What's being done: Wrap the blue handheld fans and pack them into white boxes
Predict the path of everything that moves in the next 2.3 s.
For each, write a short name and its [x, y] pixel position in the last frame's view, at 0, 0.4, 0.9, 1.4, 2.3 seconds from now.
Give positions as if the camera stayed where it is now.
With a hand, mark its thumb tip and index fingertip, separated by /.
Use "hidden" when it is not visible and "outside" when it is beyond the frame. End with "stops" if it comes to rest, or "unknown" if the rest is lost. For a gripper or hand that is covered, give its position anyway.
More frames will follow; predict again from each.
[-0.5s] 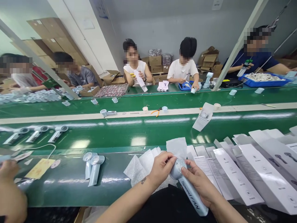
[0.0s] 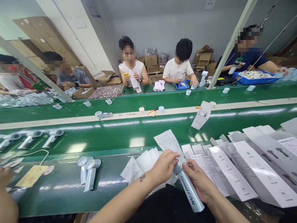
light blue handheld fan: [187, 183] [188, 186] [187, 183] [182, 173] [173, 143]
bubble wrap bag: [168, 146] [168, 154] [176, 166] [184, 177] [173, 143]
white fan box: [191, 158] [191, 158] [191, 158] [191, 158] [185, 156]
left hand: [177, 162]/[181, 158] [176, 173]/[184, 168] [177, 176]/[181, 173] [182, 174]/[178, 163] [164, 145]/[166, 141]
right hand: [183, 162]/[185, 165] [185, 175]/[183, 169] [186, 175]/[190, 180] [181, 158]/[181, 166] [188, 143]/[187, 145]

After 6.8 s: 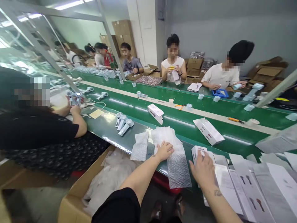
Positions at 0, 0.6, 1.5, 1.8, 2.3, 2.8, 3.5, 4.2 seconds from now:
light blue handheld fan: [126, 127] [126, 127] [126, 127] [126, 125] [162, 136] stops
light blue handheld fan: [122, 122] [122, 122] [122, 122] [122, 122] [122, 122] [125, 123] [216, 171] [206, 171]
bubble wrap bag: hidden hidden hidden hidden hidden hidden [169, 155] [187, 150]
stack of bubble wrap bags: [171, 155] [166, 144] [163, 148] [166, 149] stops
white fan box: [202, 162] [194, 159] stops
left hand: [174, 151]/[174, 149] [156, 141]/[157, 141] [146, 136]/[145, 130] [128, 129]/[124, 128] [159, 141]/[161, 138] [128, 126]/[126, 128] [176, 170]/[178, 166] [192, 149]/[190, 150]
right hand: [192, 161]/[198, 151] [165, 134]/[166, 131] [164, 152]/[163, 147] [166, 154]/[163, 147] [167, 155]/[165, 149] unknown

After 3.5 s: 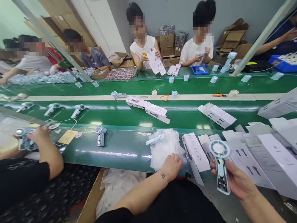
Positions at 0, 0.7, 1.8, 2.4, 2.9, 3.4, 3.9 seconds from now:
light blue handheld fan: [221, 165] [213, 170] [219, 178] [238, 194] [224, 181] [232, 181] [234, 178]
bubble wrap bag: [169, 155] [187, 149] [207, 151] [212, 156] [209, 150] [209, 144] [209, 145]
left hand: [180, 168]/[181, 163] [192, 146]/[190, 147] [205, 173]/[197, 154] [218, 162]/[211, 162] [204, 147]/[202, 152] [214, 171]/[216, 172] [218, 180]/[224, 181]
right hand: [224, 160]/[215, 156] [213, 167]/[203, 157] [219, 176]/[205, 159] [252, 198]/[218, 169] [222, 173]/[211, 155] [229, 171]/[217, 159] [232, 161]/[228, 167]

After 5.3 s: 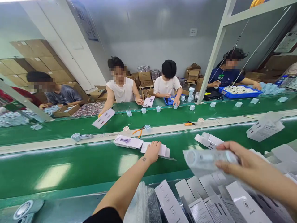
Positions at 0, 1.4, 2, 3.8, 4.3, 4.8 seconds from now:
light blue handheld fan: [210, 159] [163, 147] [167, 144] hidden hidden hidden
light blue handheld fan: [27, 214] [27, 214] [27, 214] outside outside outside
bubble wrap bag: [208, 161] [164, 145] [168, 142] hidden hidden hidden
white fan box: [155, 149] [164, 153] [169, 145] [190, 140] stops
white fan box: [128, 142] [128, 142] [139, 144] outside stops
left hand: [157, 157]/[161, 145] [168, 153]/[160, 150] [143, 153]/[145, 143] outside outside outside
right hand: [218, 161]/[216, 152] [160, 137]/[174, 125] [166, 132]/[163, 132] outside outside/[154, 221] outside

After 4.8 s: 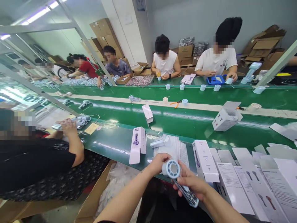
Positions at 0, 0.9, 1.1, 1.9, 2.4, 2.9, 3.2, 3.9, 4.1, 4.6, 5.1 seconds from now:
light blue handheld fan: [180, 181] [181, 187] [181, 186] [187, 157] [194, 138] [185, 104] [185, 106] [190, 104] [194, 104] [202, 97] [197, 101]
bubble wrap bag: [169, 155] [176, 158] [178, 156] [189, 157] [199, 142] [188, 108] [186, 110] [191, 107] [195, 107] [203, 100] [196, 105]
white fan box: [148, 114] [148, 114] [148, 114] [148, 114] [148, 114] [167, 109] [180, 122] [189, 115] [190, 115] [190, 115] [190, 112]
left hand: [172, 162]/[171, 163] [172, 175]/[176, 172] [167, 170]/[171, 168] [183, 153]/[184, 153] [162, 123]/[157, 120] [164, 108]/[165, 109] [171, 108]/[172, 110] [182, 105]/[182, 107] [186, 107]/[185, 107] [187, 102]/[188, 102] unknown
right hand: [179, 181]/[174, 163] [177, 173]/[181, 172] [180, 171]/[181, 171] [211, 153]/[212, 152] [201, 137]/[205, 135] [192, 105]/[196, 100] [192, 107]/[194, 102] [195, 105]/[197, 100] [201, 103]/[202, 100] [205, 100]/[207, 96] [199, 105]/[198, 100]

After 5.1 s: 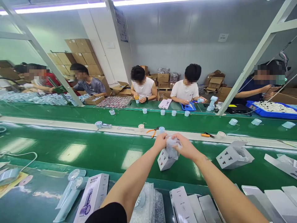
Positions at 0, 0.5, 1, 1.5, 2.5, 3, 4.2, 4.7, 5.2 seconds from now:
light blue handheld fan: [138, 200] [138, 200] [138, 200] [138, 200] [138, 200] outside outside outside outside
bubble wrap bag: [173, 146] [171, 148] [167, 147] hidden hidden hidden hidden hidden hidden
white fan box: [167, 152] [167, 149] [164, 152] [142, 157] [147, 193] stops
right hand: [175, 148]/[173, 141] [178, 154]/[172, 152] [170, 148]/[168, 144] [148, 153]/[154, 151] outside outside outside outside outside

